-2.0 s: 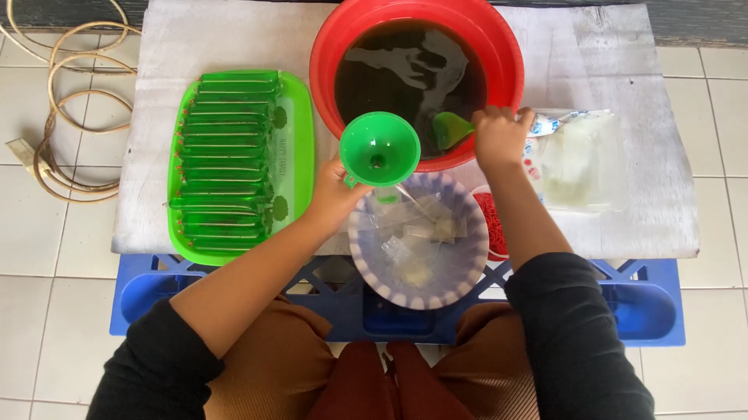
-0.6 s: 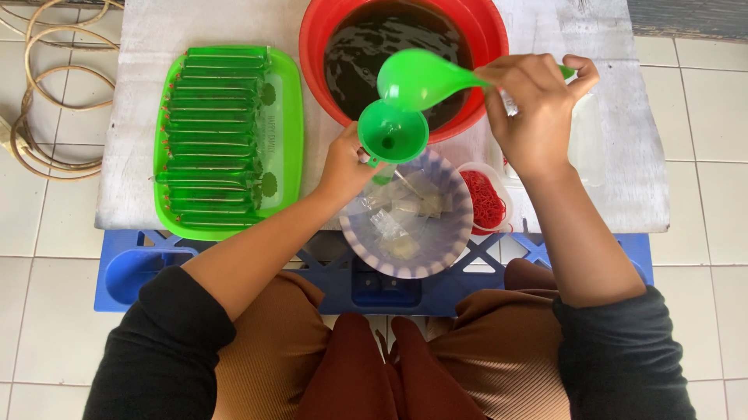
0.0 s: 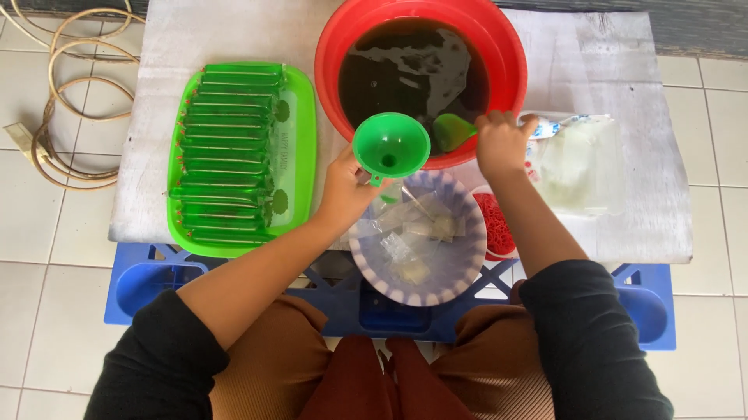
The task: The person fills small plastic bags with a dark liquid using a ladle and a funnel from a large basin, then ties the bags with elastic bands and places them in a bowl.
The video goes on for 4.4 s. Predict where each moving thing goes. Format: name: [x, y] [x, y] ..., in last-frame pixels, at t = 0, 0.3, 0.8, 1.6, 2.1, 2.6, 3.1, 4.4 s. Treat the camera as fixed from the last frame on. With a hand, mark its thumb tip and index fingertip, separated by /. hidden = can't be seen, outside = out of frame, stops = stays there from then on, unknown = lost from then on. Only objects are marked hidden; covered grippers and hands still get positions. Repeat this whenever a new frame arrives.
green plastic funnel: [392, 146] [393, 141] [409, 156] [411, 153] [396, 137] [401, 136] [416, 146] [401, 138]
green plastic ladle: [462, 131] [445, 135] [462, 89] [491, 89] [458, 131] [449, 105] [480, 98] [453, 135]
left hand: [400, 170]/[389, 168] [402, 164]/[392, 161] [408, 184]/[404, 180] [406, 183]/[407, 173] [402, 160]/[391, 162] [409, 163]/[394, 167] [412, 176]/[411, 166] [394, 167]/[395, 164]
right hand: [489, 127]/[483, 130] [464, 142]/[455, 138] [501, 110]/[491, 97] [549, 116]/[529, 97] [481, 125]/[476, 129] [481, 119]/[476, 112] [540, 116]/[523, 99] [470, 140]/[461, 135]

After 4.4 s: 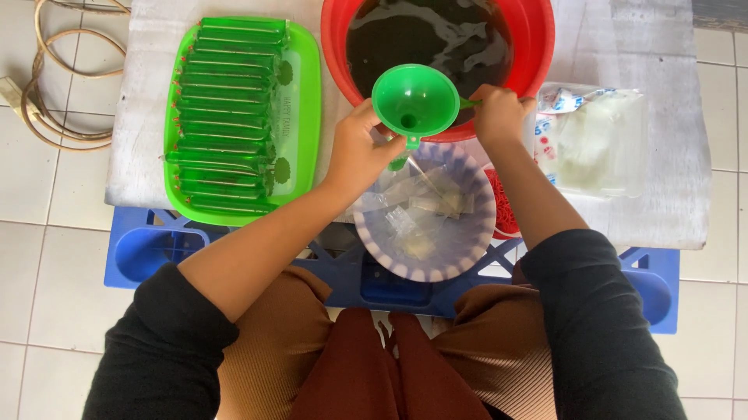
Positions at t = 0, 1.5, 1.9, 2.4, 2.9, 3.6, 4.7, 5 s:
green plastic funnel: [415, 102] [421, 121] [414, 118] [422, 128] [421, 132] [403, 120] [417, 134] [416, 130]
green plastic ladle: [466, 104] [495, 86] [459, 101] [465, 54] [479, 92] [474, 102] [472, 94] [494, 72]
narrow clear plastic bag of green liquid: [397, 162] [405, 171] [402, 168] [405, 176] [405, 179] [396, 170] [402, 180] [400, 184]
left hand: [406, 135]/[407, 130] [414, 153]/[415, 144] [420, 144]/[411, 137] [418, 160]/[416, 149] [421, 158]/[416, 151] [395, 153]/[394, 148] [416, 160]/[411, 150] [418, 162]/[413, 149]
right hand: [484, 110]/[475, 104] [549, 101]/[523, 88] [488, 108]/[481, 103] [503, 71]/[497, 63] [547, 98]/[524, 93] [506, 96]/[498, 98] [528, 102]/[514, 97] [556, 96]/[538, 83]

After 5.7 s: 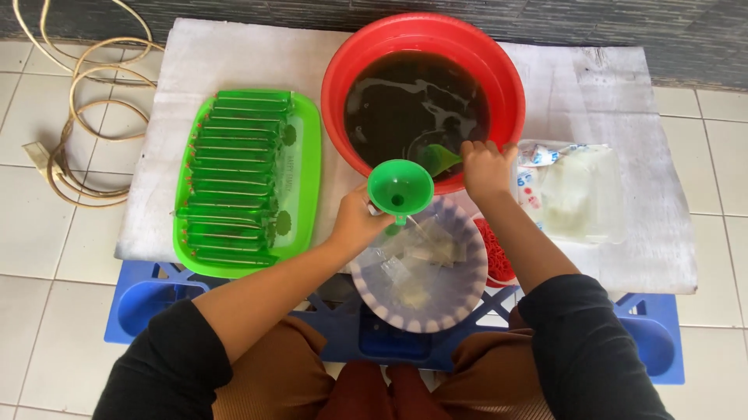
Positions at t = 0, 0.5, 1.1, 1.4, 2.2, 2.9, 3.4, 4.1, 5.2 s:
green plastic ladle: [448, 159] [443, 135] [449, 171] [462, 137] [444, 150] [448, 168] [477, 139] [437, 153] [486, 168]
left hand: [402, 212]/[395, 207] [404, 208]/[394, 204] [409, 209]/[397, 209] [409, 207]/[397, 204] [408, 203]/[390, 203] [413, 208]/[397, 205] [406, 210]/[397, 196] [385, 198]/[387, 196] [408, 211]/[402, 198]
right hand: [476, 155]/[469, 158] [472, 151]/[472, 144] [495, 170]/[487, 169] [509, 143]/[500, 142] [473, 162]/[472, 156] [494, 173]/[487, 171] [517, 152]/[509, 145] [468, 163]/[467, 157] [533, 170]/[526, 177]

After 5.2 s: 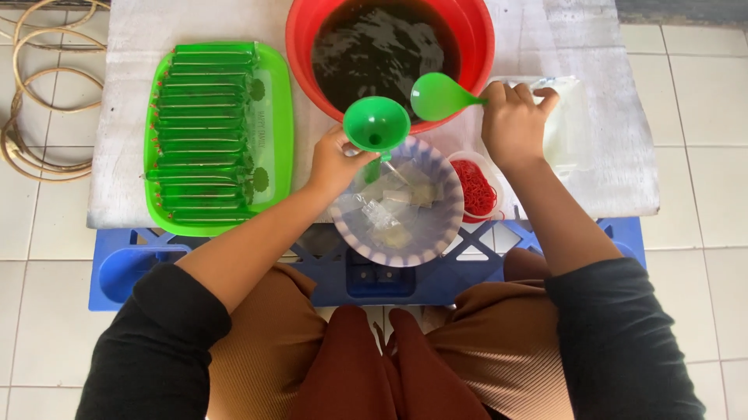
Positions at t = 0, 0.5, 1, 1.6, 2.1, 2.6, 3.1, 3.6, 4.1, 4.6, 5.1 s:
green plastic funnel: [376, 124] [370, 121] [424, 100] [405, 195] [418, 222] [418, 222] [418, 222] [418, 222] [418, 222] [420, 196] [411, 108]
green plastic ladle: [453, 98] [429, 185] [440, 184] stops
narrow clear plastic bag of green liquid: [372, 169] [372, 168] [378, 170] [378, 168] [390, 166] [404, 163] [390, 154] [384, 152] [376, 157] [376, 158] [376, 164]
left hand: [380, 148]/[373, 135] [373, 146]/[367, 141] [387, 154]/[387, 147] [387, 154]/[389, 148] [387, 161]/[385, 154] [408, 142]/[406, 139] [396, 138]/[395, 130] [389, 138]/[390, 131] [382, 142]/[381, 126] [378, 146]/[369, 126] [383, 151]/[380, 127]
right hand: [500, 98]/[493, 106] [440, 210]/[436, 176] [444, 120]/[447, 109] [407, 173]/[404, 152] [397, 150]/[394, 145] [421, 144]/[420, 134] [478, 195]/[475, 190] [459, 181]/[465, 182] [432, 204]/[437, 192] [435, 182]/[437, 180] [434, 110]/[427, 96]

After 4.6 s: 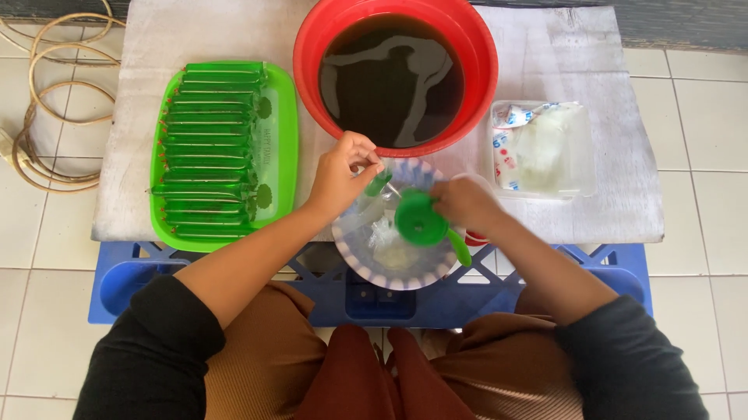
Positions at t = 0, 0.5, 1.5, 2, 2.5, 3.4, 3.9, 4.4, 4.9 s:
green plastic funnel: [421, 219] [412, 138] [406, 133] [388, 146] [384, 157] [371, 150] [361, 139] [356, 136] [363, 138]
green plastic ladle: [455, 240] [455, 240] [455, 240] [455, 240] [455, 240] [430, 200] [412, 134] [415, 122] [410, 83]
narrow clear plastic bag of green liquid: [378, 181] [377, 186] [372, 185] [372, 188] [372, 195] [370, 191] [368, 184] stops
left hand: [380, 169]/[371, 150] [385, 174]/[382, 151] [377, 174]/[371, 150] [378, 172]/[371, 155] [386, 185]/[388, 163] [379, 172]/[371, 163] [373, 168]/[363, 160] [369, 163]/[362, 150] [375, 161]/[366, 158]
right hand: [436, 203]/[438, 201] [436, 136]/[429, 121] [432, 132]/[423, 121] [418, 140]/[408, 132] [407, 152]/[405, 143] [457, 191]/[455, 191] [446, 139]/[435, 131] [446, 124]/[440, 123] [453, 98]/[448, 91]

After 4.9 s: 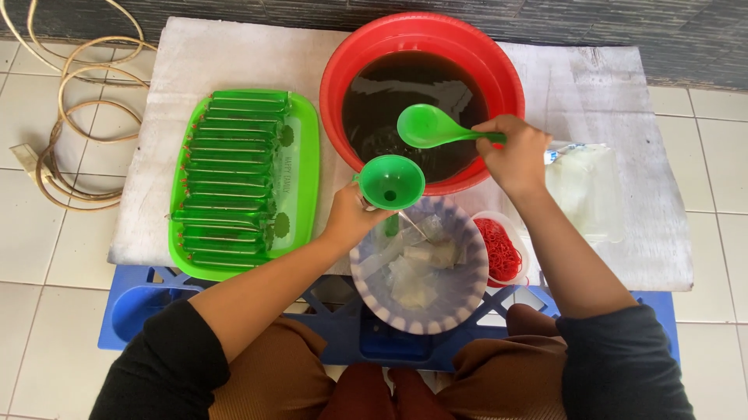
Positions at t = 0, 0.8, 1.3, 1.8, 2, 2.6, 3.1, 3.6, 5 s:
green plastic funnel: [392, 183] [390, 181] [391, 181] [394, 182] [413, 168] [447, 245] stops
green plastic ladle: [442, 129] [457, 145] [440, 223] [436, 254] stops
narrow clear plastic bag of green liquid: [392, 224] [392, 224] [392, 223] [394, 224] [395, 222] [393, 221] [395, 222] [408, 195] [439, 218]
left hand: [400, 203]/[391, 200] [396, 205]/[384, 201] [396, 200]/[387, 199] [396, 202]/[390, 199] [400, 210]/[395, 198] [396, 203]/[401, 196] [402, 209]/[397, 192] [383, 174]/[407, 165] [454, 205]/[456, 191]
right hand: [481, 140]/[476, 133] [500, 154]/[490, 149] [475, 219]/[469, 207] [419, 214]/[409, 174] [430, 191]/[437, 178] [435, 229]/[429, 205] [407, 214]/[406, 203] [417, 176]/[420, 172] [458, 194]/[463, 187]

